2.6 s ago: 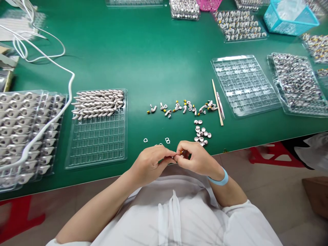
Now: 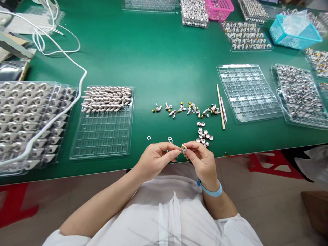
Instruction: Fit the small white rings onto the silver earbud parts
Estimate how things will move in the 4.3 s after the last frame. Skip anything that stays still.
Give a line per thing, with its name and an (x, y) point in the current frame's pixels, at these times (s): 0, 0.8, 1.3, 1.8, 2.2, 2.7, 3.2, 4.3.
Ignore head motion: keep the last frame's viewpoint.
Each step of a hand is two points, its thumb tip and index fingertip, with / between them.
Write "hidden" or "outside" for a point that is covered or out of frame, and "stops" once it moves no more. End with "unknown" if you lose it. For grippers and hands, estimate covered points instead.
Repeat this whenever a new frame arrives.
silver earbud part with white ring: (183, 150) (181, 150) (179, 148) (179, 149) (179, 149) (179, 153) (179, 159) (178, 154)
left hand: (181, 152)/(182, 153) (181, 153)/(181, 150) (177, 150)/(180, 148) (178, 149)/(181, 145) (179, 150)/(183, 144) (178, 152)/(182, 149) (179, 157)/(185, 157) (178, 152)/(181, 151)
right hand: (186, 150)/(184, 147) (189, 152)/(186, 143) (185, 150)/(183, 150) (185, 153)/(181, 152) (186, 152)/(183, 150) (186, 152)/(182, 153) (183, 155)/(185, 156) (182, 151)/(182, 154)

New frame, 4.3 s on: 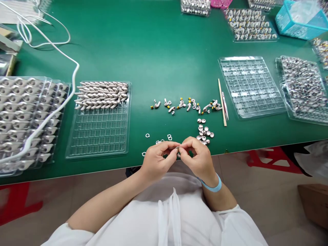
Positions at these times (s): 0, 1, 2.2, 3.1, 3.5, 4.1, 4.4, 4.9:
silver earbud part with white ring: (178, 152) (177, 145) (180, 146) (178, 148) (178, 149) (178, 150) (177, 147) (179, 147)
left hand: (178, 150)/(181, 149) (178, 141)/(178, 140) (180, 149)/(182, 147) (177, 150)/(183, 148) (177, 148)/(178, 150) (180, 148)/(176, 153) (178, 144)/(174, 151) (180, 144)/(174, 153)
right hand: (182, 149)/(182, 152) (177, 152)/(180, 149) (183, 146)/(181, 145) (182, 149)/(179, 146) (182, 149)/(178, 148) (182, 150)/(176, 148) (181, 151)/(176, 145) (180, 151)/(177, 145)

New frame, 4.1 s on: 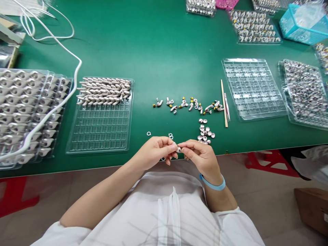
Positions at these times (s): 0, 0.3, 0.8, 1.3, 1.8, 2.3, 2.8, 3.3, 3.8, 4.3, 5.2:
left hand: (181, 147)/(177, 152) (180, 144)/(175, 150) (182, 144)/(175, 152) (177, 150)/(186, 147) (174, 152)/(182, 151) stops

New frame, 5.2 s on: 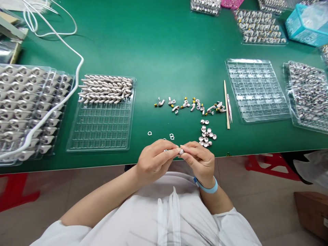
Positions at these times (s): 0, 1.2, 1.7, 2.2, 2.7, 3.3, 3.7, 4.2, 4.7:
left hand: (174, 153)/(182, 153) (174, 154)/(181, 154) (173, 154)/(181, 155) (174, 155)/(181, 155) (173, 155)/(179, 155) (175, 150)/(180, 148) (175, 150)/(184, 148) (174, 148)/(181, 147) (173, 148)/(181, 145)
right hand: (183, 155)/(183, 149) (183, 157)/(183, 149) (183, 157)/(183, 149) (184, 158)/(183, 151) (183, 158)/(182, 151) (182, 154)/(178, 148) (183, 152)/(178, 147) (181, 150)/(177, 144) (180, 151)/(174, 141)

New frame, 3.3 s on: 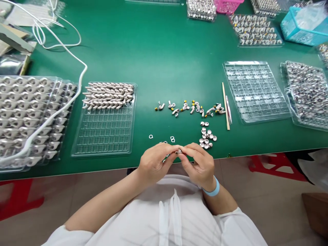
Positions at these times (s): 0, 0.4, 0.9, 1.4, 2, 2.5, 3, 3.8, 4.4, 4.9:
silver earbud part with white ring: (179, 151) (182, 149) (180, 150) (180, 148) (182, 153) (184, 157) (185, 158) (184, 160) (180, 161) (164, 143)
left hand: (175, 152)/(180, 151) (176, 152)/(184, 150) (175, 151)/(182, 149) (174, 151)/(182, 147) (180, 158)/(178, 154) (182, 159)/(176, 154) (181, 161)/(178, 156) (181, 165)/(181, 161) (175, 166)/(176, 165) (162, 146)/(166, 140)
right hand: (183, 156)/(179, 151) (184, 154)/(178, 150) (182, 153)/(177, 146) (181, 153)/(175, 144) (185, 158)/(177, 148) (184, 162)/(177, 152) (184, 164)/(178, 150) (185, 166)/(179, 155) (182, 169)/(177, 157) (187, 156)/(182, 141)

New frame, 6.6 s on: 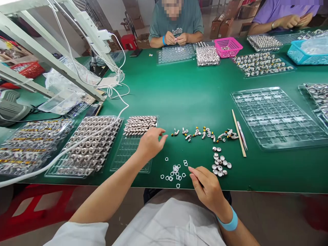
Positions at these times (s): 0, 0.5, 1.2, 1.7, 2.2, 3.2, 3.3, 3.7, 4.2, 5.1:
silver earbud part with yellow tab: (176, 133) (176, 139) (198, 175) (196, 175) (194, 174) (193, 172) (192, 173) (193, 185) (191, 191) (189, 191)
left hand: (165, 136)/(164, 132) (175, 141)/(175, 141) (193, 177)/(194, 166) (192, 177)/(193, 175) (191, 177)/(195, 175) (189, 176)/(192, 170) (189, 177)/(193, 171) (193, 183)/(192, 179) (192, 190)/(190, 190) (190, 188)/(188, 192)
right hand: (195, 177)/(188, 169) (197, 176)/(191, 167) (201, 179)/(200, 173) (200, 183)/(199, 175) (197, 181)/(196, 179) (197, 178)/(196, 177) (198, 179)/(196, 179) (195, 187)/(196, 187) (194, 191)/(194, 192) (194, 191)/(194, 194)

